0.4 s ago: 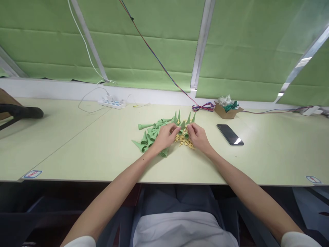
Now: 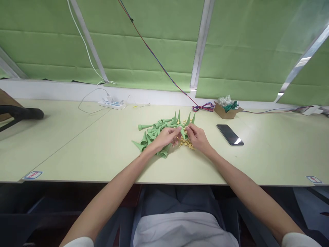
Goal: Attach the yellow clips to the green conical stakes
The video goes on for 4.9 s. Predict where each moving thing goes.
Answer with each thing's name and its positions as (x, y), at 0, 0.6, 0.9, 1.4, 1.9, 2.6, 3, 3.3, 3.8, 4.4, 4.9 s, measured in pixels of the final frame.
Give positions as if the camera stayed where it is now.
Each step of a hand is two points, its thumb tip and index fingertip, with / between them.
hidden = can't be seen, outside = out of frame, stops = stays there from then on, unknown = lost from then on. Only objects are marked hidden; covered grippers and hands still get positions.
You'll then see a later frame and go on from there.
left hand: (184, 128)/(180, 138) (185, 134)/(181, 134) (183, 132)/(181, 130) (183, 126)/(181, 135) (185, 133)/(179, 139) (185, 133)/(178, 139) (183, 135)/(184, 134) (182, 132)/(182, 128) (183, 127)/(180, 137) (185, 134)/(181, 135) (185, 134)/(184, 129)

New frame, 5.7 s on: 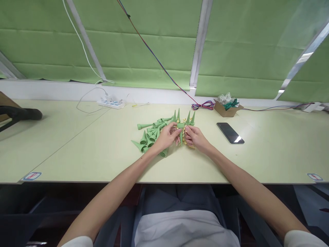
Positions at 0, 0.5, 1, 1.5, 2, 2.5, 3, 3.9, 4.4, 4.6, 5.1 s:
green conical stake: (181, 133) (181, 135) (182, 135) (182, 135) (180, 135) (178, 134) (179, 135) (179, 136) (180, 137) (179, 139) (175, 144)
left hand: (185, 129)/(180, 129) (184, 129)/(181, 132) (185, 131)/(181, 130) (186, 131)/(181, 130) (183, 128)/(181, 128) (182, 129)/(183, 132) (184, 130)/(185, 131) (185, 130)/(187, 130) (185, 132)/(185, 127) (185, 136)/(182, 128) (180, 139)/(180, 136)

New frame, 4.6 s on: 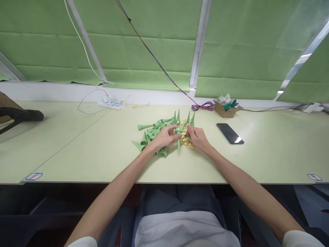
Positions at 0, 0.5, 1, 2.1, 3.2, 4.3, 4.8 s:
green conical stake: (179, 139) (176, 144) stops
left hand: (185, 137)/(182, 129) (180, 140)/(180, 136) (179, 138)/(179, 136) (170, 130)/(169, 131) (182, 146)/(181, 149) (179, 132)/(179, 135) (179, 133)/(179, 135)
right hand: (187, 125)/(190, 138) (186, 126)/(193, 134) (190, 124)/(193, 131) (190, 127)/(192, 135) (190, 128)/(188, 131) (184, 129)/(180, 130) (183, 131)/(182, 133)

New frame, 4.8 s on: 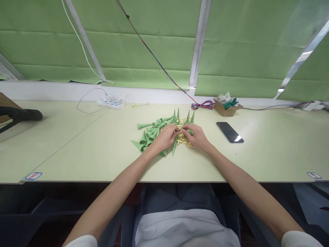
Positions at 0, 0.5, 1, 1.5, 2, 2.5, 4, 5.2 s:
green conical stake: (175, 143) (175, 143) (172, 139) (174, 135) (176, 134) stops
left hand: (178, 132)/(179, 135) (178, 134)/(177, 135) (175, 129)/(175, 131) (175, 125)/(174, 127) (177, 126)/(175, 128) (183, 134)/(176, 127) (182, 135)/(176, 128) (182, 135)/(177, 130)
right hand: (182, 130)/(181, 132) (186, 126)/(186, 129) (186, 126)/(185, 127) (185, 127)/(183, 129) (184, 128)/(182, 130) (183, 129)/(182, 130) (183, 126)/(188, 135) (183, 128)/(186, 136)

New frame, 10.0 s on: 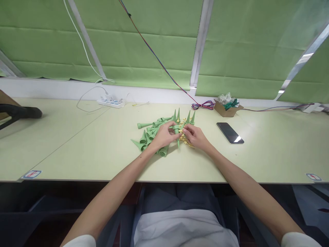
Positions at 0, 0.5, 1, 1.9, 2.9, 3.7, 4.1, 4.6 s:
green conical stake: (177, 134) (178, 134) (178, 131) (176, 133) (193, 120) (196, 123) stops
left hand: (182, 134)/(177, 130) (182, 134)/(180, 128) (181, 134)/(182, 130) (177, 123)/(171, 127) (175, 130)/(174, 134) (176, 132)/(176, 135) stops
right hand: (183, 130)/(185, 134) (183, 128)/(189, 135) (183, 127)/(189, 135) (178, 137)/(180, 136) (191, 119)/(193, 125) (198, 114)/(198, 118) stops

